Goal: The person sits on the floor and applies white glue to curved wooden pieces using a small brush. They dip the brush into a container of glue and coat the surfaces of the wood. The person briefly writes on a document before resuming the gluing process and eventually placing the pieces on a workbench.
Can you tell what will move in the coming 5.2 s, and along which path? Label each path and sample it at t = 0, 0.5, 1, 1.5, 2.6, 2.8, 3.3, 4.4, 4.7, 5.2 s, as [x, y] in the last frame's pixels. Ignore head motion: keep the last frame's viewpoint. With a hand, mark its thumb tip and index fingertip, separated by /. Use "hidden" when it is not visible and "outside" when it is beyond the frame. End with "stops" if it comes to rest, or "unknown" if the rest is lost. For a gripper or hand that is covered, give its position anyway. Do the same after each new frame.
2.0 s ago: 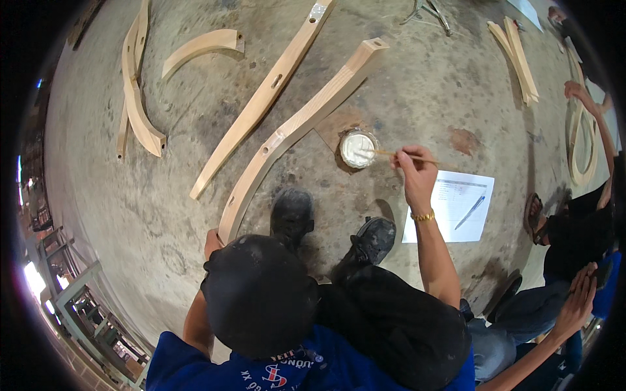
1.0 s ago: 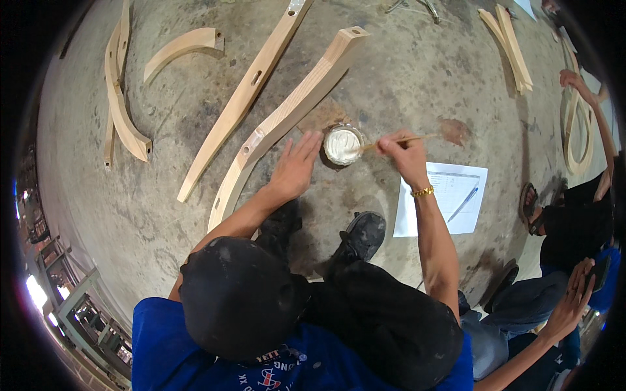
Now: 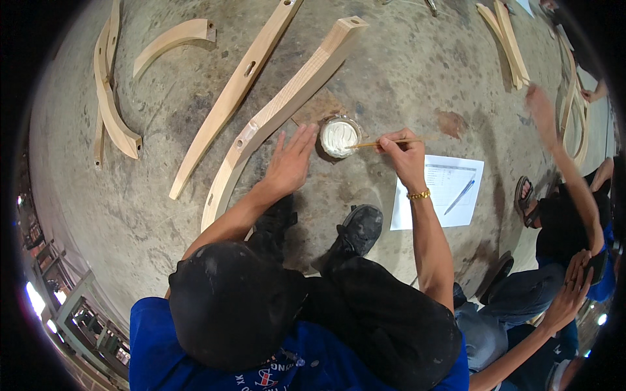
long curved wooden piece: [274, 113] [274, 113] [268, 120] [267, 132] [301, 118] [296, 125] [299, 129] [294, 128] stops
thin wooden glue brush: [385, 144] [392, 144] [388, 144] [390, 143] [393, 145] [402, 136] [377, 120] stops
left hand: [305, 161]/[313, 134] [308, 150]/[313, 125] [330, 74]/[326, 59] [319, 88]/[322, 72] [300, 132]/[304, 104] [297, 138]/[300, 110] [301, 137]/[306, 110] [296, 139]/[301, 111] stops
right hand: [383, 136]/[385, 139] [390, 139]/[391, 139] [388, 139]/[387, 139] [385, 139]/[385, 140] [393, 141]/[394, 142] [411, 133]/[411, 131] [383, 115]/[383, 117] [378, 121]/[380, 120] [371, 121]/[376, 120] [373, 123]/[378, 122]

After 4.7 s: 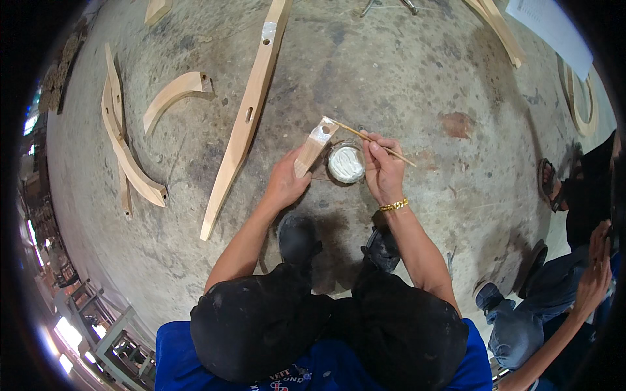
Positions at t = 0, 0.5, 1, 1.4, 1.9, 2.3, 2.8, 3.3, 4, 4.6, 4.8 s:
long curved wooden piece: [304, 161] [307, 160] [309, 161] [310, 161] [309, 160] [297, 164] [295, 164] [301, 166] [225, 211] [244, 191] [251, 189]
thin wooden glue brush: [374, 143] [375, 144] [376, 151] [375, 145] [387, 138] [362, 102] [360, 87] [360, 83] [389, 140] [382, 141] [385, 143]
left hand: [308, 174]/[307, 145] [308, 173]/[307, 147] [308, 173]/[307, 150] [307, 175]/[308, 147] [308, 175]/[307, 147] [311, 175]/[308, 148] [311, 175]/[308, 148] [309, 173]/[305, 147] [277, 156]/[273, 136] [283, 157]/[280, 135] [283, 156]/[278, 133]
right hand: [374, 143]/[379, 141] [376, 145]/[380, 143] [378, 155]/[384, 153] [377, 148]/[382, 147] [394, 141]/[395, 142] [349, 105]/[349, 101] [342, 96]/[338, 92] [343, 93]/[339, 90] [385, 138]/[383, 135] [379, 137]/[376, 137] [381, 136]/[378, 136]

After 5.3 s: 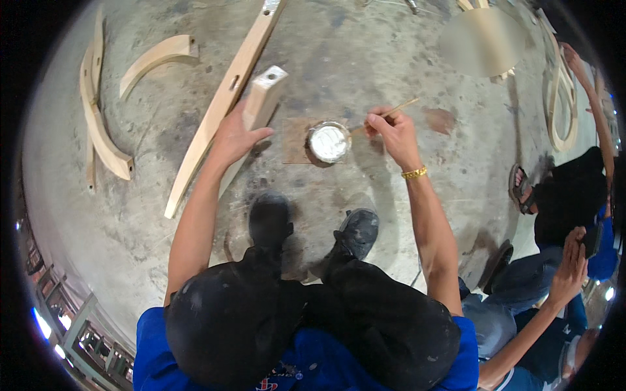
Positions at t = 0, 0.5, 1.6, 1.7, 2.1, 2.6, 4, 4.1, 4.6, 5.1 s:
long curved wooden piece: [245, 142] [255, 238] [255, 238] [255, 238] [255, 238] [255, 238] [288, 146] [288, 146] [294, 151] [294, 149]
thin wooden glue brush: [381, 116] [378, 135] [511, 210] [501, 206] [472, 173] [389, 145] [391, 154] [386, 160] [386, 178] [370, 191]
round glue container on a square base: [329, 142] [329, 142] [418, 106] [419, 102] [400, 102] [333, 135] stops
left hand: [267, 128]/[248, 99] [300, 162]/[311, 124] [354, 111]/[328, 104] [357, 110]/[334, 105] [349, 113]/[343, 103] [301, 162]/[288, 137] [302, 158]/[301, 111] [302, 157]/[303, 110] [308, 160]/[309, 110] [310, 163]/[310, 113]
right hand: [370, 114]/[366, 115] [379, 130]/[379, 132] [509, 208]/[520, 209] [500, 205]/[511, 207] [486, 179]/[488, 171] [397, 143]/[395, 142] [392, 168]/[407, 172] [389, 172]/[403, 177] [380, 188]/[395, 195] [385, 206]/[401, 214]

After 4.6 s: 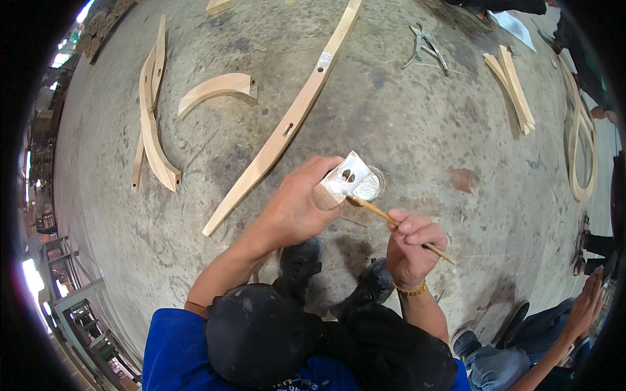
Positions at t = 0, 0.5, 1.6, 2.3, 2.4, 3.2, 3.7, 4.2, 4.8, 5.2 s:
long curved wooden piece: [328, 195] [328, 194] [327, 201] [326, 174] [320, 167] [321, 172] [324, 172] [274, 214] [97, 104] outside
thin wooden glue brush: [401, 226] [386, 235] [400, 233] [405, 228] [412, 197] [383, 108] [389, 121] [400, 210] [400, 210] hidden
left hand: [339, 205]/[344, 163] [340, 207]/[345, 165] [342, 209]/[345, 167] [348, 181]/[348, 154] [345, 168]/[347, 148] [345, 168]/[352, 149] [347, 170]/[352, 150] [335, 163]/[336, 142] unknown
right hand: [395, 234]/[407, 241] [397, 249]/[409, 257] [399, 242]/[403, 256] [419, 246]/[423, 254] [434, 211]/[436, 212] [375, 111]/[380, 117] [385, 118]/[390, 126] [407, 209]/[397, 215] [259, 235]/[263, 191] [413, 152]/[426, 128]

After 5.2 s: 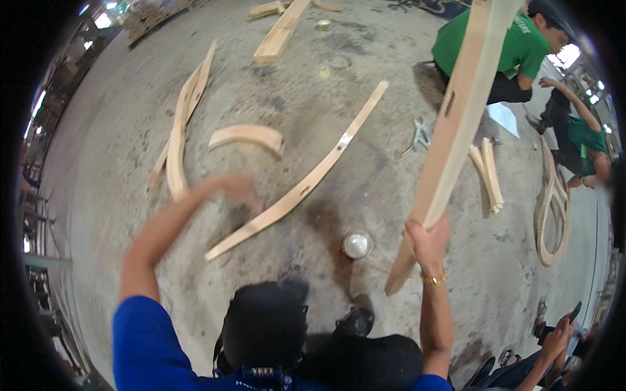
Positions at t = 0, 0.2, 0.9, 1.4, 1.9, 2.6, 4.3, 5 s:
long curved wooden piece: [460, 103] [533, 77] hidden hidden hidden hidden outside hidden
long curved wooden piece: [313, 181] [317, 158] outside hidden hidden hidden hidden hidden
left hand: [254, 195]/[249, 177] [266, 224]/[258, 209] outside outside unknown
right hand: [403, 220]/[414, 204] [480, 193]/[492, 180] unknown

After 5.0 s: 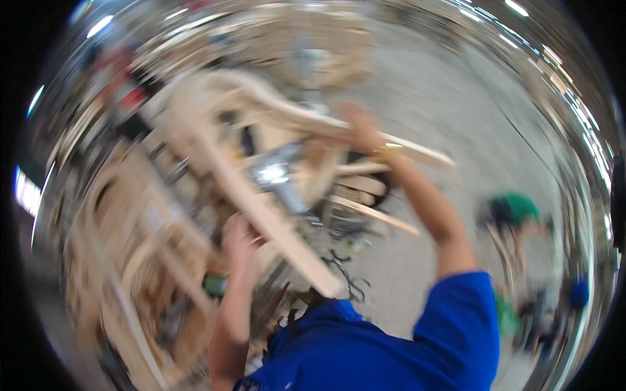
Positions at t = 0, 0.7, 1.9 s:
left hand: [243, 218]/[248, 211] [309, 299]/[308, 304] [443, 136]/[440, 138]
right hand: [328, 140]/[337, 109] [382, 367]/[384, 368] [473, 231]/[472, 236]

